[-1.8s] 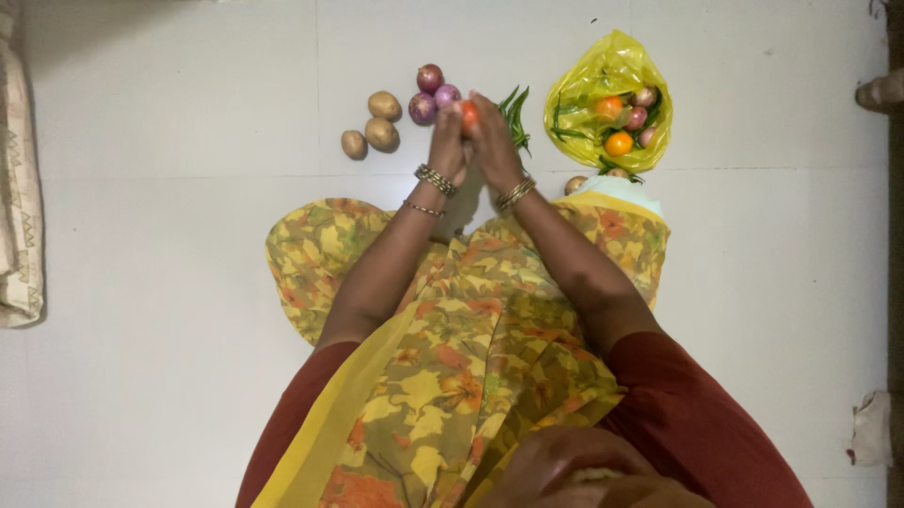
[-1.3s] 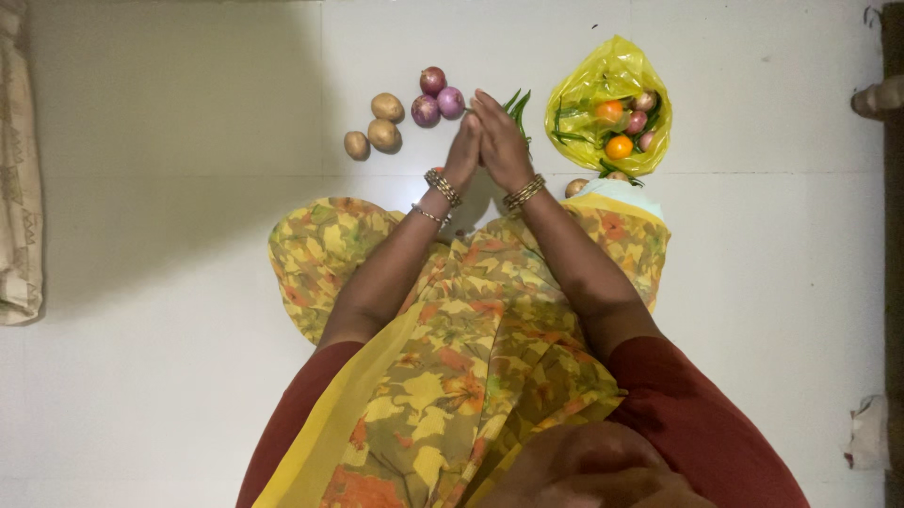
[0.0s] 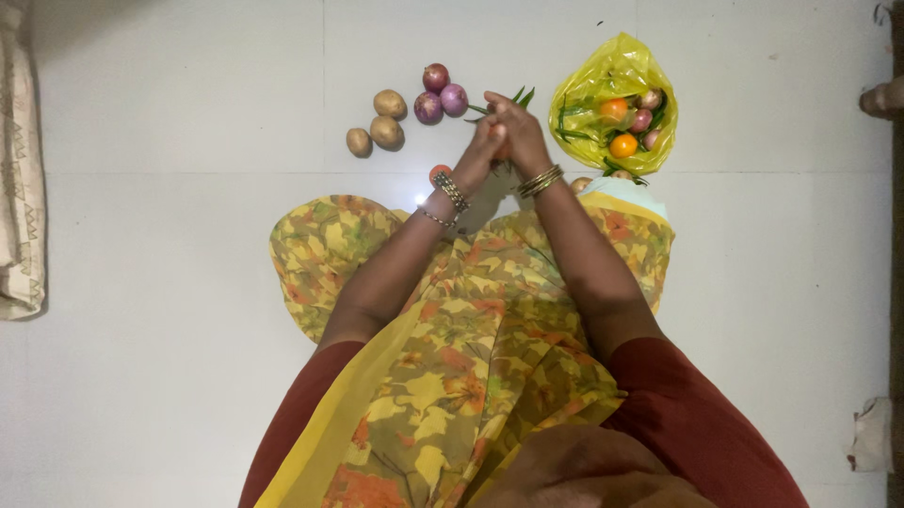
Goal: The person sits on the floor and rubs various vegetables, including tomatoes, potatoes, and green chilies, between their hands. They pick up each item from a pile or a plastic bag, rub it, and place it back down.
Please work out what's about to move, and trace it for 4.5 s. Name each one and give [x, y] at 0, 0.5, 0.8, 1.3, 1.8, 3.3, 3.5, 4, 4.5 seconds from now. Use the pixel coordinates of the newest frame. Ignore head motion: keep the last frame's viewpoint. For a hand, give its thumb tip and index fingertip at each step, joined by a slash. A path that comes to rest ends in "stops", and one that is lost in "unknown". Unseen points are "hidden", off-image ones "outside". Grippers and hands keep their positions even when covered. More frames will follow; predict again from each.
orange-red tomato: hidden [477, 110] [459, 102] [517, 144] [462, 101] hidden [506, 147] [463, 108] [503, 143]
left hand: [498, 123]/[507, 118] [472, 105]/[480, 97] [448, 97]/[458, 88] [516, 144]/[519, 124] [448, 96]/[463, 87] [472, 112]/[495, 115] [504, 137]/[510, 126] [452, 99]/[461, 95] [501, 135]/[506, 122]
right hand: [500, 105]/[487, 97] [483, 117]/[489, 88] [464, 139]/[469, 99] [540, 85]/[523, 82] [464, 138]/[471, 98] [484, 122]/[480, 97] [513, 98]/[490, 99] [466, 136]/[470, 102] [508, 102]/[493, 95]

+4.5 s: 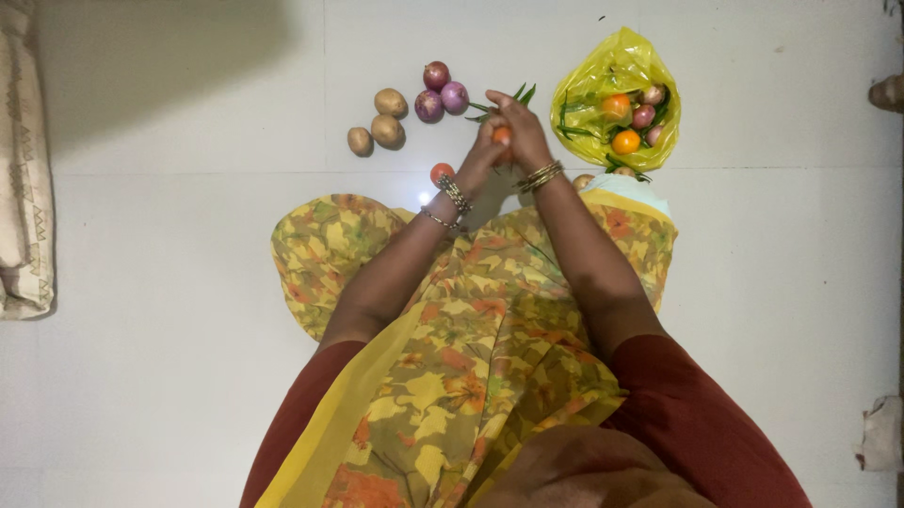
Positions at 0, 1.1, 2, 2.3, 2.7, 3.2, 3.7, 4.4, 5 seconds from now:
orange-red tomato: [503, 141] [508, 140] [496, 128] [491, 124] [463, 100] [508, 138] [459, 99] [508, 137] [471, 101]
left hand: [501, 133]/[506, 120] [506, 133]/[510, 121] [495, 126]/[506, 119] [493, 119]/[493, 107] [450, 96]/[467, 94] [510, 135]/[511, 117] [451, 97]/[458, 87] [505, 135]/[510, 117] [459, 96]/[470, 89]
right hand: [507, 100]/[492, 94] [526, 89]/[517, 77] [502, 100]/[501, 74] [502, 101]/[498, 80] [468, 137]/[464, 100] [520, 89]/[504, 80] [463, 137]/[470, 97] [529, 90]/[515, 72] [471, 134]/[477, 93]

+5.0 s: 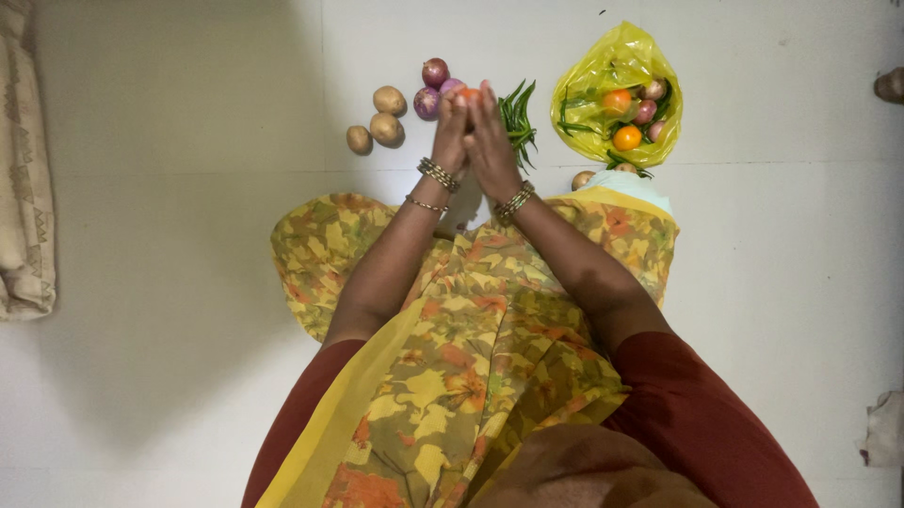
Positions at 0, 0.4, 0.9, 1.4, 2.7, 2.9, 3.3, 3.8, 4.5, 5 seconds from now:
orange-red tomato: [469, 99] [462, 97] [472, 106] [482, 114] [487, 95] [495, 83] [489, 94] [483, 106] [471, 97] [492, 119]
left hand: [457, 94]/[468, 86] [445, 90]/[470, 89] [482, 112]/[497, 107] [475, 103]/[474, 100] [519, 141]/[488, 112] [527, 153]/[493, 121] [530, 150]/[504, 129] [479, 101]/[484, 88] [450, 89]/[476, 83] [494, 113]/[495, 98]
right hand: [469, 131]/[475, 90] [465, 138]/[463, 99] [489, 113]/[478, 98] [491, 105]/[483, 94] [496, 77]/[492, 66] [473, 72]/[480, 72] [448, 86]/[457, 76] [494, 85]/[481, 88] [466, 114]/[459, 85] [504, 87]/[503, 67]

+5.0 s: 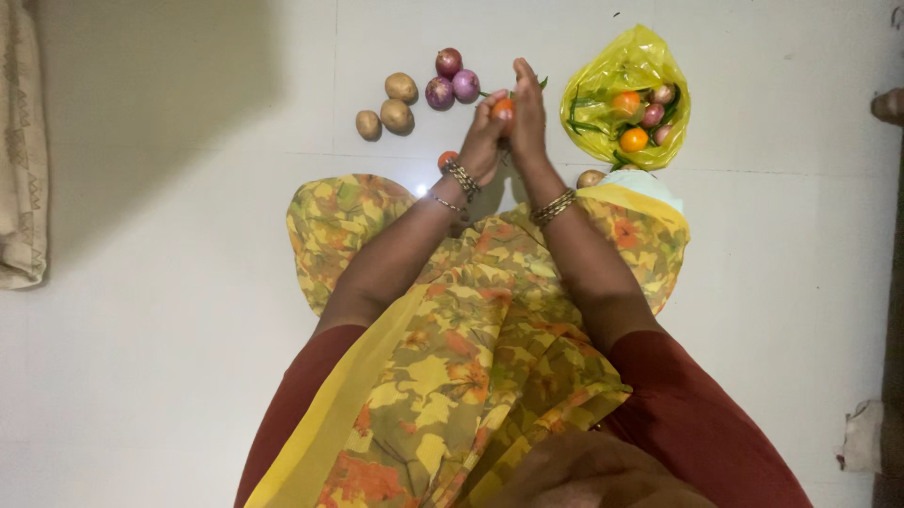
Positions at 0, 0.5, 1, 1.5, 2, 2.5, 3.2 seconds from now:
orange-red tomato: [503, 113] [458, 86] [509, 121] [513, 125] [517, 128] [465, 93] [512, 124]
left hand: [505, 106]/[506, 92] [457, 81]/[454, 71] [511, 120]/[509, 98] [467, 81]/[481, 81] [521, 131]/[521, 106] [455, 79]/[472, 74] [517, 120]/[515, 99]
right hand: [518, 80]/[517, 61] [465, 127]/[470, 83] [539, 80]/[530, 60] [473, 115]/[473, 78] [527, 79]/[514, 68] [474, 116]/[475, 80] [526, 81]/[512, 70]

